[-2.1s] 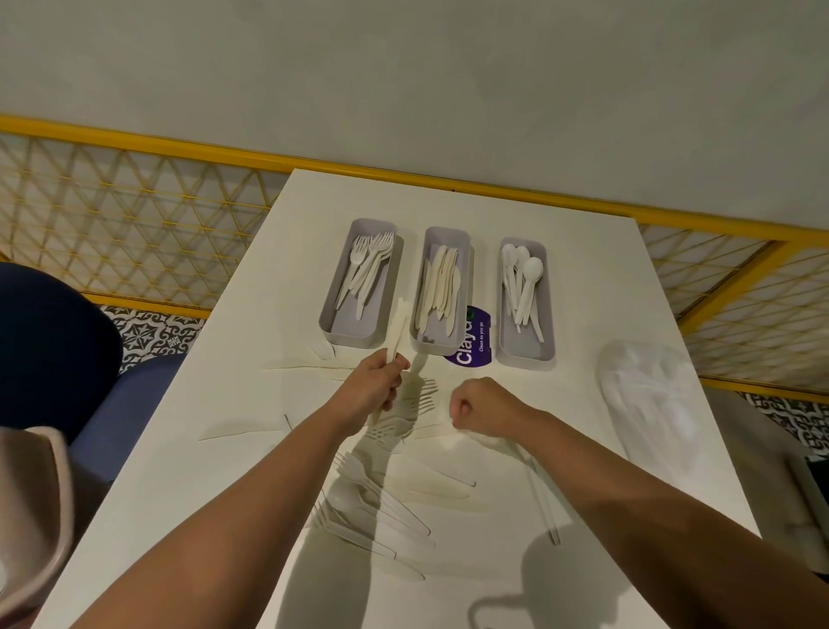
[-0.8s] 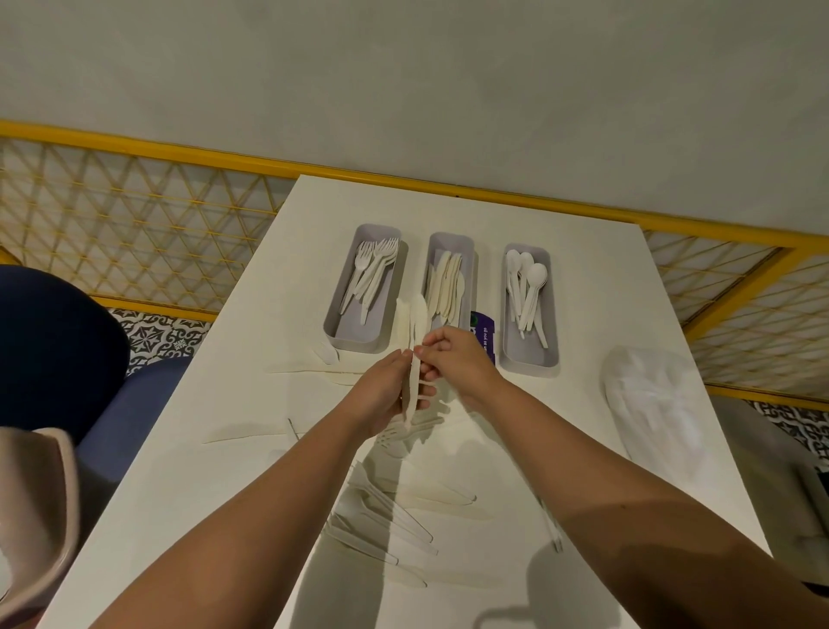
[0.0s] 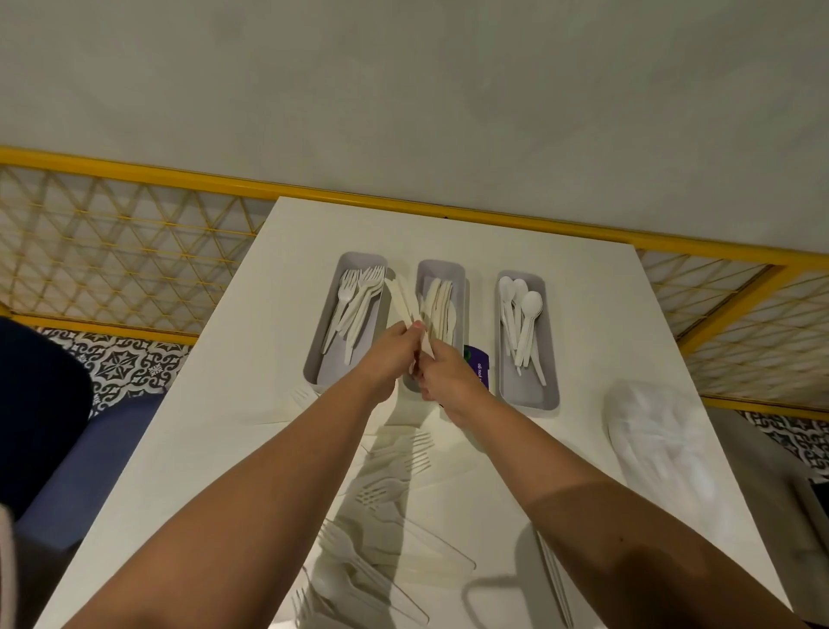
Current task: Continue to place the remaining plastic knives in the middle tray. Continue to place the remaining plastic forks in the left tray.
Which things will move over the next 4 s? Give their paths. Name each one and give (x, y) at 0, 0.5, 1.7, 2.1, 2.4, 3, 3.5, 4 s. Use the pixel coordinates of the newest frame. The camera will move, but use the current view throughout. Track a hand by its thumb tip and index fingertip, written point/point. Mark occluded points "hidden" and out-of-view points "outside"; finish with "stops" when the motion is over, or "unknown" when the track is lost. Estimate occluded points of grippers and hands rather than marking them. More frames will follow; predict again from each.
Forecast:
cream plastic knife: (418, 320) (438, 324) hidden hidden hidden hidden hidden hidden
white plastic fork: (331, 423) (331, 423) (331, 423) (331, 423) (349, 435) (386, 411) (351, 424) (344, 429)
left hand: (417, 322)/(431, 330) (408, 375)/(407, 338) (298, 385)/(284, 381) (320, 395)/(295, 397) (319, 386)/(304, 403) (322, 371)/(334, 394) (332, 376)/(353, 403) (357, 394)/(373, 417)
right hand: (418, 348)/(407, 338) (435, 349)/(428, 347) (362, 438)/(361, 444) (361, 448)/(367, 432) (382, 445)/(377, 456) (429, 421)/(409, 413) (438, 436)/(413, 417) (414, 410)/(414, 413)

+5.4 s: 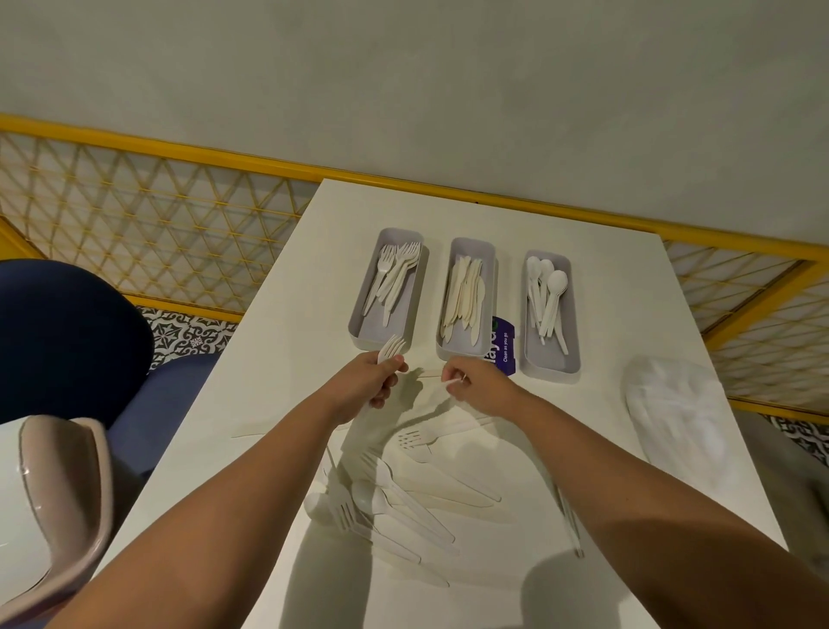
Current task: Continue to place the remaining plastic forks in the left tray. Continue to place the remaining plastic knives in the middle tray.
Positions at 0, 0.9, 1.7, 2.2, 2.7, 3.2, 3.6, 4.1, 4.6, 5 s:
white plastic fork: (377, 377) (374, 389) (378, 384) (365, 348) (364, 300) (394, 280) (379, 275) (375, 272) hidden hidden
white plastic fork: (427, 407) (370, 404) (386, 401) (371, 355) (368, 302) (396, 280) (383, 275) (379, 272) hidden hidden
white plastic fork: (443, 429) (441, 431) (408, 384) (379, 356) (372, 302) (398, 280) (385, 274) (382, 271) hidden hidden
left hand: (401, 356)/(407, 372) (401, 356)/(405, 374) (392, 331)/(408, 347) (390, 302)/(400, 328) (362, 266)/(371, 270) (358, 287)/(356, 278) (352, 310)/(363, 284) (357, 295)/(348, 275) (319, 362)/(318, 359) (272, 429)/(268, 397)
right hand: (448, 385)/(442, 386) (426, 447)/(420, 421) (400, 355)/(402, 354) (385, 332)/(383, 331) (369, 300)/(358, 315) (394, 280)/(393, 289) (373, 279)/(378, 280) (372, 284)/(372, 271) (355, 359)/(349, 350) (369, 384)/(353, 369)

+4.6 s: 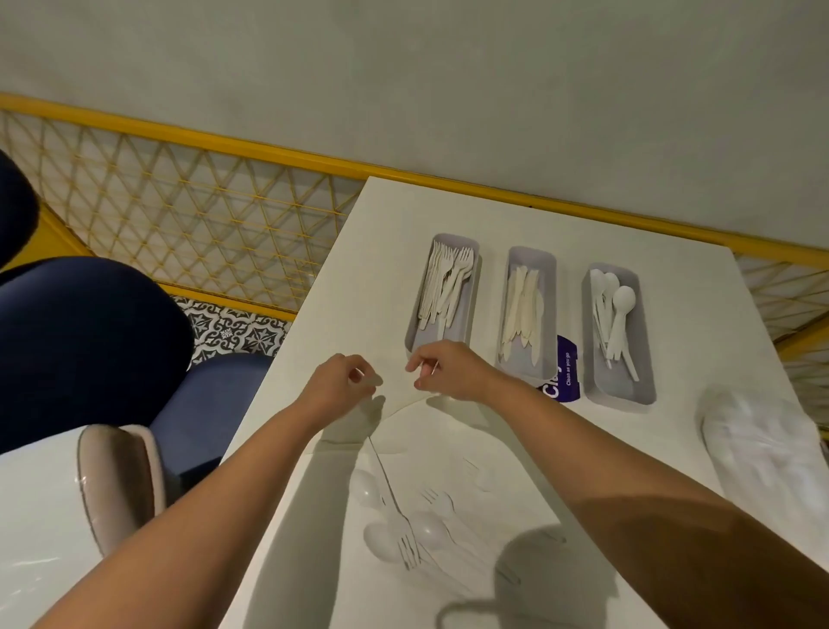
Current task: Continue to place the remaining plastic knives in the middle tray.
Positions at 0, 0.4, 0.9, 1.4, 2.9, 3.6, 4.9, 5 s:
cream plastic knife: (350, 446) (350, 446) (341, 447) (354, 395) (387, 413) (425, 415) (432, 450) (432, 451)
cream plastic knife: (405, 406) (405, 406) (406, 413) (407, 391) (393, 417) (430, 414) (432, 445) (432, 447)
cream plastic knife: (501, 397) (501, 397) hidden hidden (481, 428) (435, 420) (434, 445) (435, 447)
left hand: (375, 382)/(372, 377) (326, 451)/(319, 414) (310, 442)/(314, 443) (344, 391)/(341, 389) (388, 371)/(400, 380) (406, 355)/(445, 384) (437, 400)/(451, 417) (438, 399)/(451, 416)
right hand: (416, 382)/(408, 371) (425, 405)/(407, 388) (428, 407)/(419, 397) (395, 384)/(391, 394) (489, 424)/(484, 418) (421, 399)/(425, 400) (500, 512)/(499, 505) (502, 508)/(497, 492)

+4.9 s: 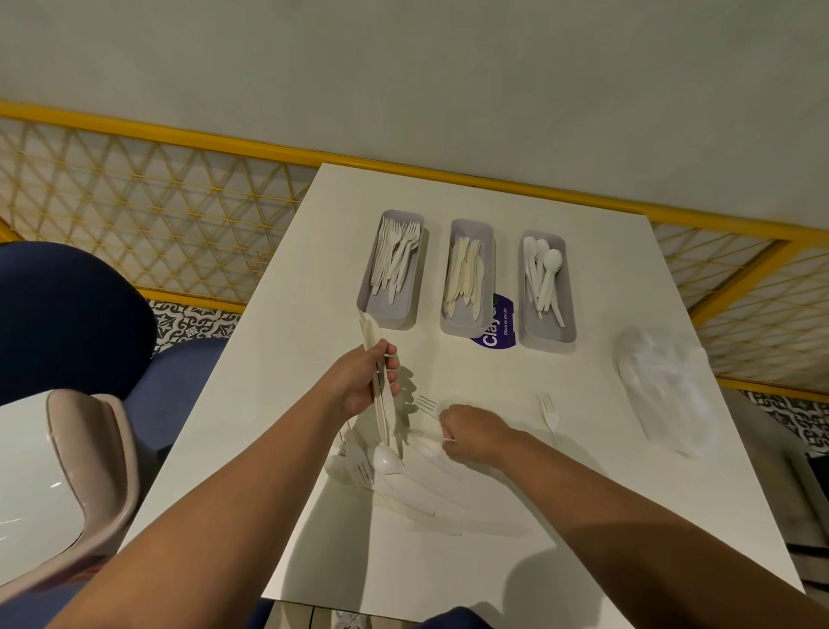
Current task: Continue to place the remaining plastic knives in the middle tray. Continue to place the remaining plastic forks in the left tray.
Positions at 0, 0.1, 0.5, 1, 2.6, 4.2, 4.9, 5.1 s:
cream plastic knife: (377, 377) (378, 378) (390, 380) (430, 349) (460, 273) hidden hidden hidden
cream plastic knife: (382, 384) (383, 385) (394, 384) (433, 353) (464, 273) hidden hidden hidden
cream plastic knife: (387, 389) (388, 390) (397, 388) (437, 356) (468, 274) hidden hidden hidden
cream plastic knife: (460, 457) (460, 457) (455, 411) (448, 363) (474, 269) hidden hidden hidden
white plastic fork: (456, 428) (456, 428) (456, 428) (456, 428) (456, 428) (455, 423) (458, 434) (461, 409)
white plastic fork: (425, 466) (425, 466) (425, 466) (425, 466) (425, 466) (425, 466) (426, 423) (432, 414)
left hand: (385, 344)/(395, 354) (385, 343)/(396, 353) (396, 342)/(405, 356) (426, 306)/(453, 324) (441, 306)/(447, 276) (412, 419)/(392, 389) (422, 402)/(392, 376) (434, 387)/(441, 388)
right hand: (445, 438)/(445, 433) (447, 434)/(444, 424) (434, 381)/(449, 382) (433, 317)/(431, 323) (469, 278)/(477, 272) (447, 412)/(456, 413) (451, 414)/(443, 411) (455, 392)/(446, 388)

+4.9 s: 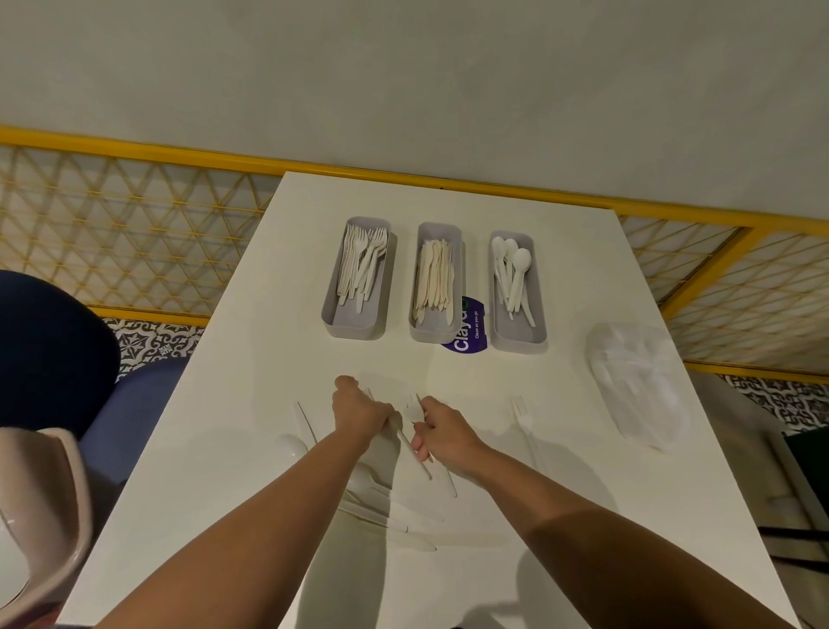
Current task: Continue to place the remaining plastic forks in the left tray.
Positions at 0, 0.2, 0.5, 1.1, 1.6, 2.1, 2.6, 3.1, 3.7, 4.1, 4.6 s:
white plastic fork: (433, 444) (434, 418) (430, 395) (442, 399) (434, 404) (411, 412) (318, 415) (280, 440) (278, 434) (298, 399) (322, 368)
white plastic fork: (399, 434) (404, 425) (417, 408) (431, 398) (427, 405) (408, 415) (315, 420) (276, 446) (273, 440) (294, 404) (316, 372)
white plastic fork: (528, 432) (528, 432) (528, 432) (532, 431) (535, 429) (421, 400) (315, 420) (274, 449) (270, 442) (291, 405) (317, 370)
white plastic fork: (317, 446) (317, 446) (317, 446) (317, 446) (317, 446) (317, 446) (317, 446) (317, 446) (328, 433) (332, 362) (325, 360)
left hand: (392, 414)/(361, 389) (402, 398)/(410, 399) (415, 376)/(429, 379) (415, 361)/(424, 354) (420, 369)/(425, 359) (399, 357)/(420, 364) (327, 364)/(330, 365) (284, 386)/(291, 384) (282, 381)/(293, 377) (294, 352)/(308, 350) (313, 299)/(346, 307)
right hand: (421, 424)/(414, 422) (424, 402)/(416, 398) (421, 376)/(416, 360) (474, 383)/(470, 367) (516, 409)/(518, 390) (416, 350)/(411, 356) (361, 418)/(356, 416) (339, 462)/(343, 445) (337, 426)/(338, 419) (326, 347)/(334, 360) (325, 304)/(321, 303)

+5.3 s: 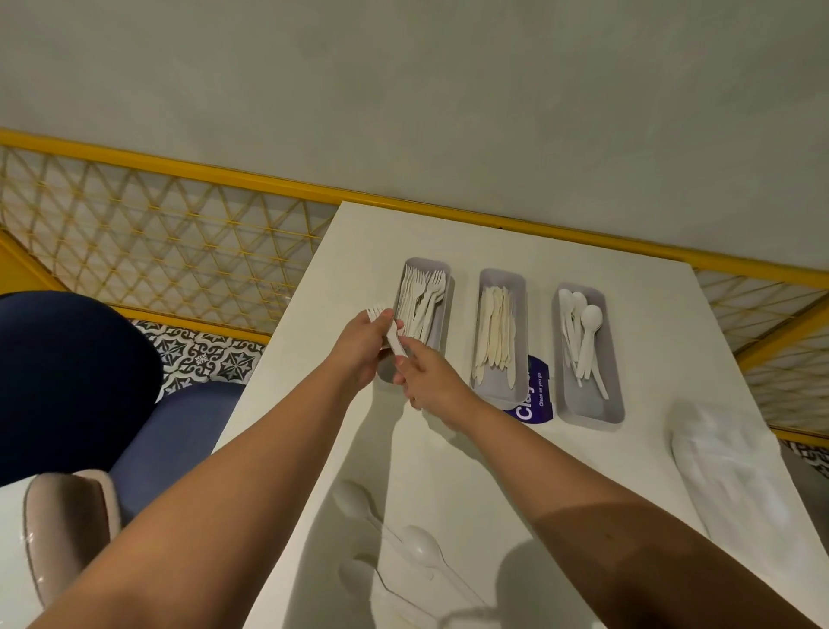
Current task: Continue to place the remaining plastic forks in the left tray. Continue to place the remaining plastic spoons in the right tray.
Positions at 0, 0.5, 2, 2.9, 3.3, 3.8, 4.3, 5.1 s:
white plastic fork: (396, 346) (422, 316) hidden hidden hidden hidden hidden hidden
white plastic fork: (394, 345) (419, 316) hidden hidden hidden hidden hidden hidden
white plastic fork: (398, 346) (424, 318) hidden hidden hidden hidden hidden hidden
white plastic fork: (400, 349) (425, 316) hidden hidden hidden hidden hidden hidden
white plastic spoon: (447, 571) (447, 571) (447, 571) (468, 530) (430, 495) (410, 483) (347, 463) (416, 453)
white plastic spoon: (381, 524) (381, 524) (381, 524) (388, 539) (404, 490) (392, 475) (342, 467) (412, 456)
white plastic spoon: (387, 594) (387, 594) (387, 594) (387, 594) (387, 594) (387, 594) (409, 578) (418, 429)
left hand: (387, 311)/(400, 319) (390, 343)/(388, 325) (374, 433)/(353, 423) (364, 477)/(352, 466) (387, 467)/(392, 464) (385, 428)/(401, 430) (336, 439)/(349, 432) (394, 393)/(431, 408)
right hand: (398, 355)/(395, 331) (433, 315)/(434, 306) (395, 484)/(394, 468) (458, 523)/(446, 511) (418, 477)/(420, 464) (390, 448)/(391, 450) (393, 606)/(398, 581) (416, 437)/(417, 438)

